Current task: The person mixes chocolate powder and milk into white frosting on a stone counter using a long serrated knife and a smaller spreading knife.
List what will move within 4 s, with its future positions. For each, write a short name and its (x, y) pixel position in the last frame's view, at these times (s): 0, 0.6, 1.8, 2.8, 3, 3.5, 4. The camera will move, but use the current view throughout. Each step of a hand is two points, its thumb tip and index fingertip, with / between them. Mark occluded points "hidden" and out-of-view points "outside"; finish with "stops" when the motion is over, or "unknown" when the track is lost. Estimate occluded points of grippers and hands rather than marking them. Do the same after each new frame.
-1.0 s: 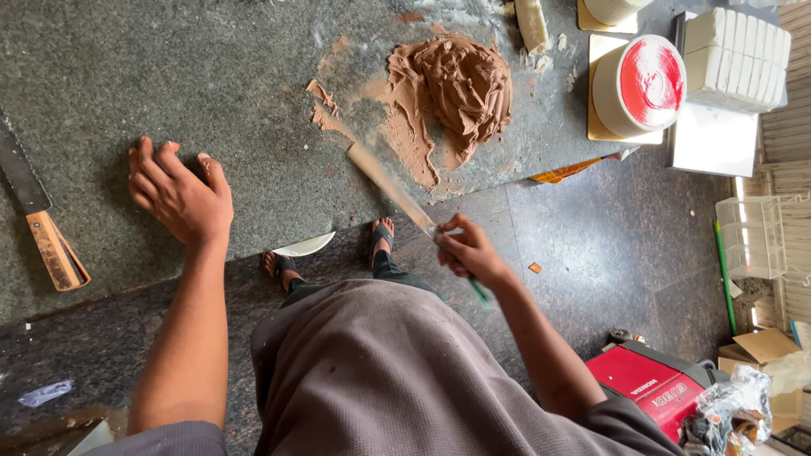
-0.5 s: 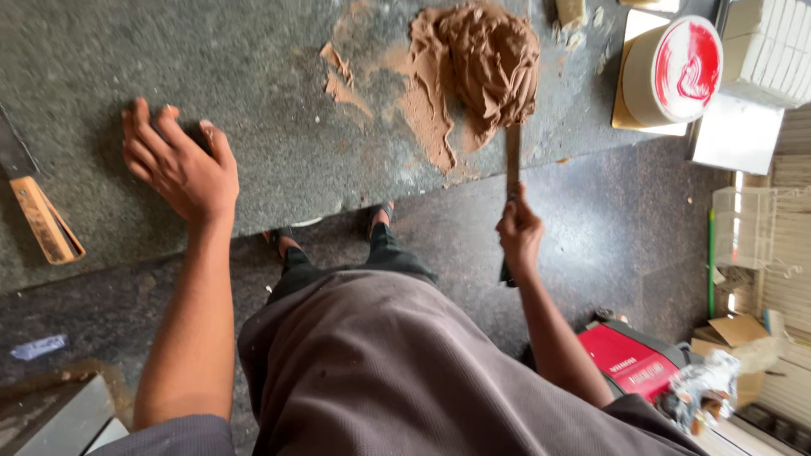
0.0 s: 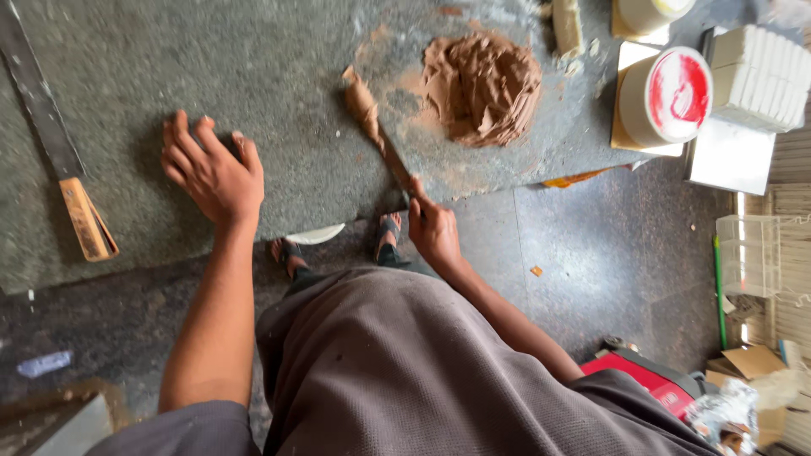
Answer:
green-handled spreading knife: (398, 168) (533, 127) (539, 156) (511, 156) (461, 194) (510, 178) (509, 110)
mound of chocolate frosting: (483, 87) (480, 74) (491, 79) (491, 81) (488, 85) (472, 63) (481, 67)
left hand: (233, 139)/(208, 125) (222, 129)/(196, 117) (224, 129)/(193, 115) (222, 134)/(192, 119) (219, 128)/(188, 114) (198, 127)/(161, 115) (195, 128)/(157, 112)
right hand: (416, 205)/(417, 180) (547, 162)/(542, 141) (545, 175)/(551, 148) (505, 194)/(504, 171) (473, 225)/(472, 211) (506, 210)/(516, 188) (517, 166)/(517, 135)

